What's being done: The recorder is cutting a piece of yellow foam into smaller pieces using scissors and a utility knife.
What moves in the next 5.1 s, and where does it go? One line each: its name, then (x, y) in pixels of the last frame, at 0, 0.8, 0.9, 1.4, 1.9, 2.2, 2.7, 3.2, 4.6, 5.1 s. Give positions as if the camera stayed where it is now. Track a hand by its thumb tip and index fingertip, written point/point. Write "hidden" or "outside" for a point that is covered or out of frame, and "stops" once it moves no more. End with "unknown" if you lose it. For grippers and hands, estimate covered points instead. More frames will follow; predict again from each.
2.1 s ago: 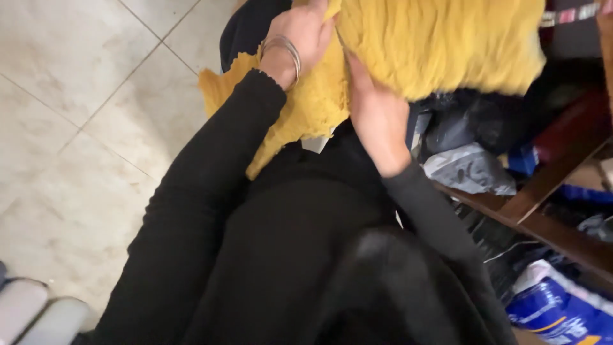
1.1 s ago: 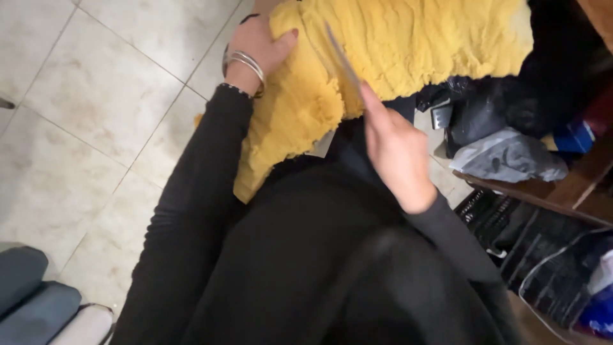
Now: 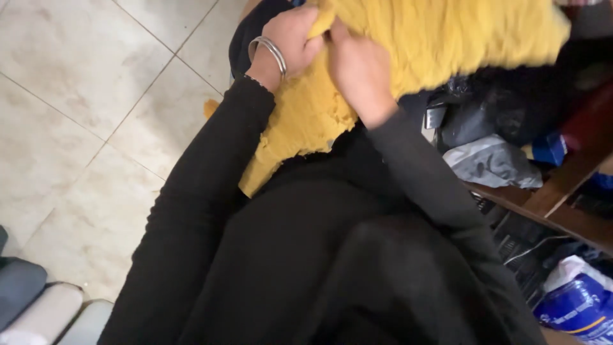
yellow foam sheet: (383, 53) (372, 79) (370, 76) (301, 66) (335, 59) (300, 49) (293, 48) (265, 53) (345, 70) (356, 81)
metal knife: (350, 71) (373, 146) (385, 157) (422, 139) (379, 86) (353, 46) (355, 54) (359, 61) (416, 21) (376, 67)
left hand: (313, 34)/(312, 19) (361, 48)/(349, 31) (363, 140)/(361, 70) (353, 83)/(360, 72) (345, 74)/(345, 73) (336, 85)/(344, 73) (348, 66)/(346, 67) (333, 63)/(336, 63) (353, 75)/(302, 17) (331, 47)/(301, 41)
right hand: (336, 39)/(336, 22) (395, 180)/(390, 156) (414, 192)/(405, 168) (438, 181)/(440, 155) (394, 126)/(397, 98) (355, 78)/(362, 37) (365, 93)/(368, 57) (374, 97)/(373, 67) (413, 39)/(422, 7) (401, 102)/(395, 78)

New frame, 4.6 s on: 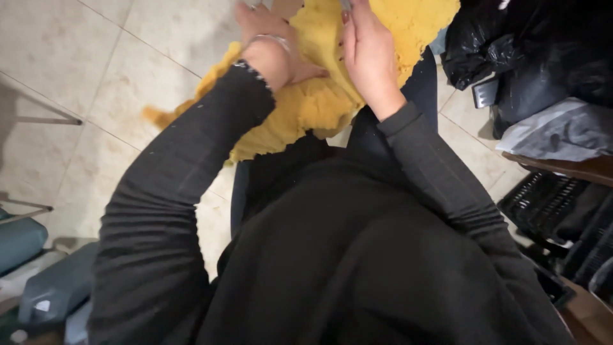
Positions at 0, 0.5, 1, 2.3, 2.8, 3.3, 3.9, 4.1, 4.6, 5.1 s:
yellow foam sheet: (321, 72) (331, 79) (326, 74) (289, 63) (289, 66) (284, 67) (283, 77) (290, 78) (283, 79) (284, 77)
metal knife: (346, 6) (320, 54) (319, 67) (321, 80) (332, 103) (357, 105) (340, 115) (361, 147) (354, 117) (340, 92)
left hand: (328, 75)/(275, 32) (300, 52)/(276, 52) (294, 43)/(287, 35) (312, 91)/(310, 90) (313, 85)/(309, 85) (310, 95)/(325, 86) (310, 93)/(313, 90) (306, 92)/(314, 91) (325, 111)/(336, 101) (324, 107)/(322, 108)
right hand: (349, 23)/outside (352, 84)/(341, 61) (342, 95)/(331, 65) (355, 120)/(344, 90) (362, 142)/(353, 112) (389, 146)/(379, 118) (370, 156)/(357, 124) (390, 184)/(379, 158) (386, 156)/(376, 130) (371, 129)/(357, 104)

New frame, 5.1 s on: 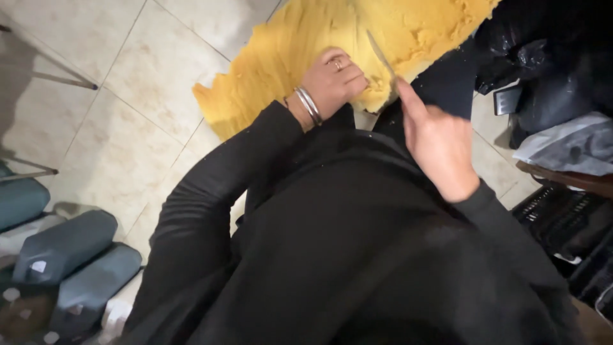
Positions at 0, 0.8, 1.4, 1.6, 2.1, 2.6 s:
yellow foam sheet: (326, 43) (305, 50) (299, 54) (293, 38) outside outside
metal knife: (386, 62) (388, 111) (449, 115) (419, 61) outside outside
left hand: (362, 80)/(361, 81) (351, 72)/(352, 66) (350, 61)/(366, 46) (358, 70)/(359, 43) (379, 6)/(383, 1) (376, 8)/outside
right hand: (412, 106)/(403, 76) (410, 145)/(403, 119) (470, 157)/(482, 121) (394, 91)/(423, 23) (416, 2)/outside outside

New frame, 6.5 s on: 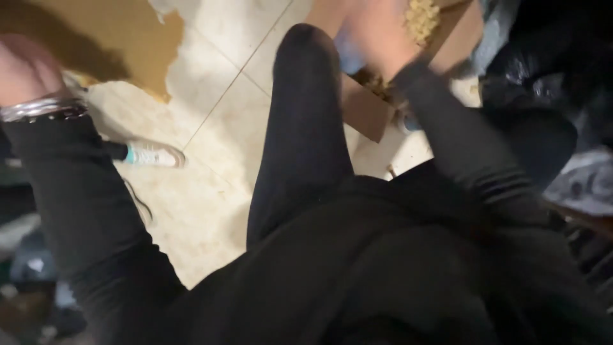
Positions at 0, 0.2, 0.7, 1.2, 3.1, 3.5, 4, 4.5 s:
yellow foam sheet: (101, 38) (109, 38) outside outside outside (443, 27) (469, 34) (398, 7)
metal scissors: hidden hidden hidden hidden hidden (549, 68) (501, 93) (531, 54)
left hand: outside (26, 19)/outside outside outside outside (448, 128)/(458, 126) (411, 42)/(407, 58) (409, 33)/(407, 40)
right hand: (303, 100)/(285, 72) (275, 172)/(283, 149) (319, 94)/(332, 51) (338, 126)/(332, 66) unknown

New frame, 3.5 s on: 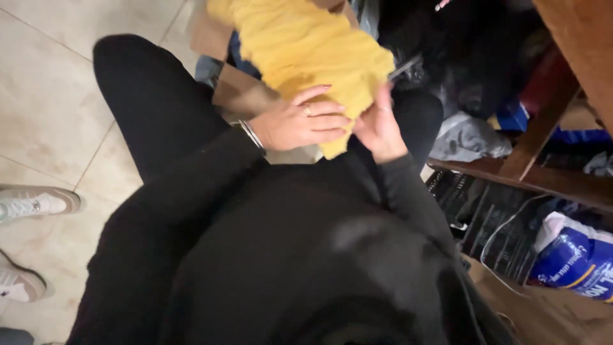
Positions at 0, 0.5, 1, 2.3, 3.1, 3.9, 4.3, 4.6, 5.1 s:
yellow foam sheet: (311, 58) (336, 58) (274, 49) (233, 40) (230, 45) (237, 40) (234, 38) (235, 41) (249, 44)
metal scissors: (400, 70) (377, 96) (387, 63) (320, 96) (312, 92) (317, 91) (315, 93) (315, 91) (313, 105)
left hand: (341, 134)/(348, 130) (292, 74)/(297, 87) (289, 68)/(292, 73) (275, 62)/(282, 60) (271, 67)/(285, 74) (276, 65)/(285, 73) (276, 64)/(282, 63) (273, 62)/(281, 68) (283, 65)/(286, 60)
right hand: (385, 88)/(354, 81) (363, 77)/(355, 67) (366, 70)/(358, 73) (317, 102)/(305, 120) (306, 91)/(301, 112) (304, 103)/(307, 109) (306, 100)/(303, 113) (308, 103)/(302, 111) (301, 119)/(306, 121)

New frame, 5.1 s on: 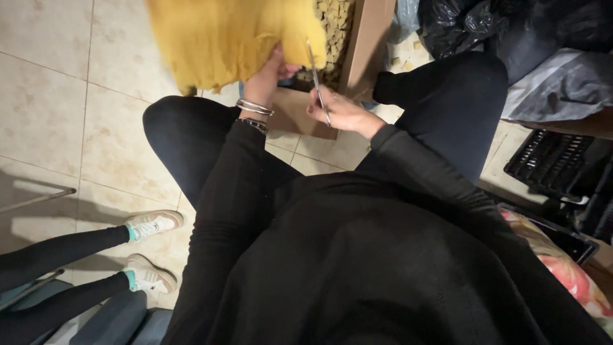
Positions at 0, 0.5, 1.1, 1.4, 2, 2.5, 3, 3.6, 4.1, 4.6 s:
yellow foam sheet: (235, 38) (248, 30) (267, 30) (277, 23) (286, 31) (283, 76) (294, 70) (297, 81) (307, 99) (306, 92)
metal scissors: (318, 88) (324, 72) (329, 63) (335, 66) (340, 63) (345, 71) (362, 87) (354, 79) (348, 72) (349, 64)
left hand: (276, 51)/(280, 41) (280, 43)/(293, 52) (292, 48)/(307, 75) (294, 59)/(308, 63) (278, 91)/(264, 66) (288, 24)/(278, 11) (277, 48)/(287, 16) (281, 56)/(285, 21) (301, 57)/(296, 45) (294, 64)/(295, 44)
right hand: (308, 110)/(315, 106) (315, 105)/(328, 106) (313, 96)/(333, 102) (320, 97)/(335, 95) (335, 100)/(359, 75) (359, 128)/(358, 66) (365, 131)/(367, 65) (370, 115)/(385, 74) (376, 135)/(375, 80) (371, 120)/(380, 79)

